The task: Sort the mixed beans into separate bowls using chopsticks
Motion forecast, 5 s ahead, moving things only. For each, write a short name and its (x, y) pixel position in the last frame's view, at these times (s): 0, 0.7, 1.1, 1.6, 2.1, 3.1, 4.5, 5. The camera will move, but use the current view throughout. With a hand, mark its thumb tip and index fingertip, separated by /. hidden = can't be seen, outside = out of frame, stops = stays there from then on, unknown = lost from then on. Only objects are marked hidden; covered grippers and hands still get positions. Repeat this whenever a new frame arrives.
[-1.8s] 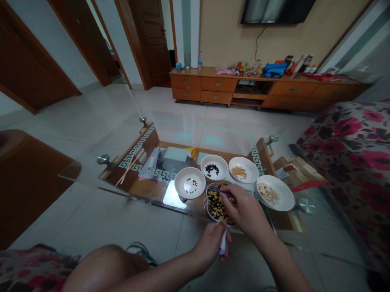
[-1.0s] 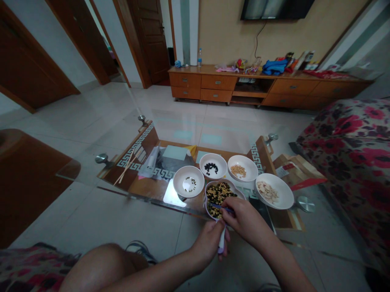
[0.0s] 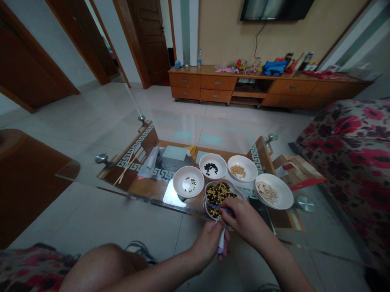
purple tweezers: (221, 208) (221, 207) (220, 198) (213, 190) (225, 195) (225, 203) stops
right hand: (224, 210)/(221, 213) (224, 210)/(221, 213) (224, 201)/(220, 203) (214, 194)/(211, 195) (227, 196)/(223, 197) (230, 207)/(227, 210) stops

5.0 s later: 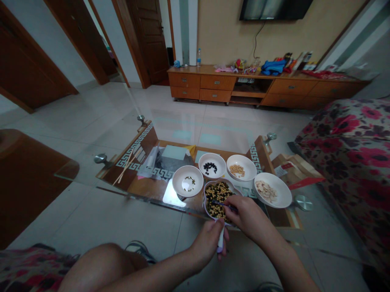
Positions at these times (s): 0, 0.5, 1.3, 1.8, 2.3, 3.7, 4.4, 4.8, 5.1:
purple tweezers: (222, 204) (222, 204) (222, 204) (222, 204) (221, 204) (223, 202) (209, 191) (226, 191) (231, 193)
right hand: (227, 207)/(225, 212) (227, 207)/(225, 212) (227, 208)/(225, 212) (227, 208)/(225, 212) (226, 208)/(225, 213) (227, 204)/(224, 208) (211, 193)/(207, 193) (226, 192)/(222, 190) (230, 195)/(227, 195)

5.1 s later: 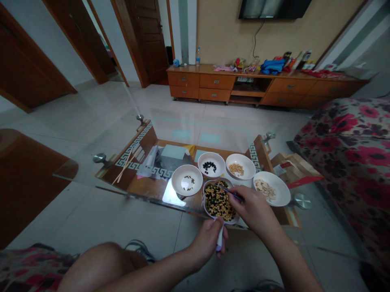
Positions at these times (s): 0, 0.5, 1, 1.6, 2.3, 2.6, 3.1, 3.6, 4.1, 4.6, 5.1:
purple tweezers: (230, 192) (226, 198) (223, 205) (222, 209) stops
right hand: (229, 193)/(226, 193) (230, 200)/(228, 203) (225, 207)/(223, 210) (225, 210)/(222, 213) stops

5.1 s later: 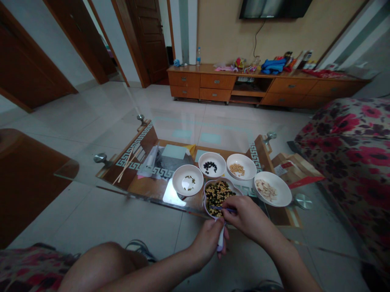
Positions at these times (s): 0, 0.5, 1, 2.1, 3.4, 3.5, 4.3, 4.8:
purple tweezers: (223, 209) (221, 194) (215, 192) (224, 207) (223, 213) (223, 213) (224, 198) (215, 193)
right hand: (226, 211)/(224, 216) (222, 195)/(218, 197) (216, 194)/(212, 193) (227, 209)/(225, 213) (227, 215)/(226, 219) (226, 215)/(225, 219) (225, 199)/(221, 201) (216, 196)/(212, 195)

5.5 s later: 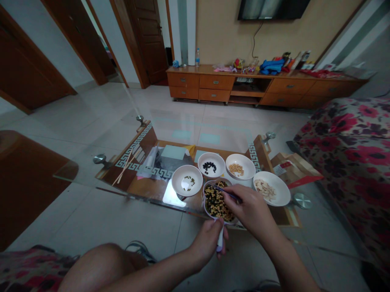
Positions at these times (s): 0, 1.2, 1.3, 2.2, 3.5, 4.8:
purple tweezers: (225, 191) (228, 199) (230, 203) (227, 211) (218, 194) (226, 192)
right hand: (225, 193)/(222, 192) (231, 201)/(229, 204) (231, 203)/(229, 207) (230, 212)/(232, 218) (220, 195)/(217, 196) (226, 194)/(223, 194)

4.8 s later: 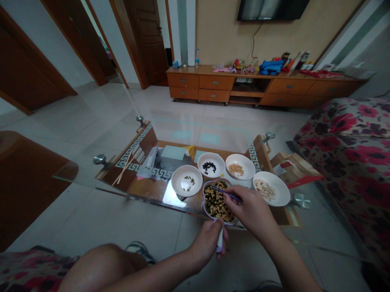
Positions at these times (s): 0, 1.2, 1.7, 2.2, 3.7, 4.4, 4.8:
purple tweezers: (226, 192) (221, 211) (220, 211) (221, 209) (222, 191) (224, 202) (225, 203)
right hand: (226, 194)/(223, 194) (223, 212)/(222, 217) (222, 212)/(221, 217) (223, 211)/(221, 216) (223, 193)/(220, 192) (229, 204)/(226, 207) (230, 204)/(227, 207)

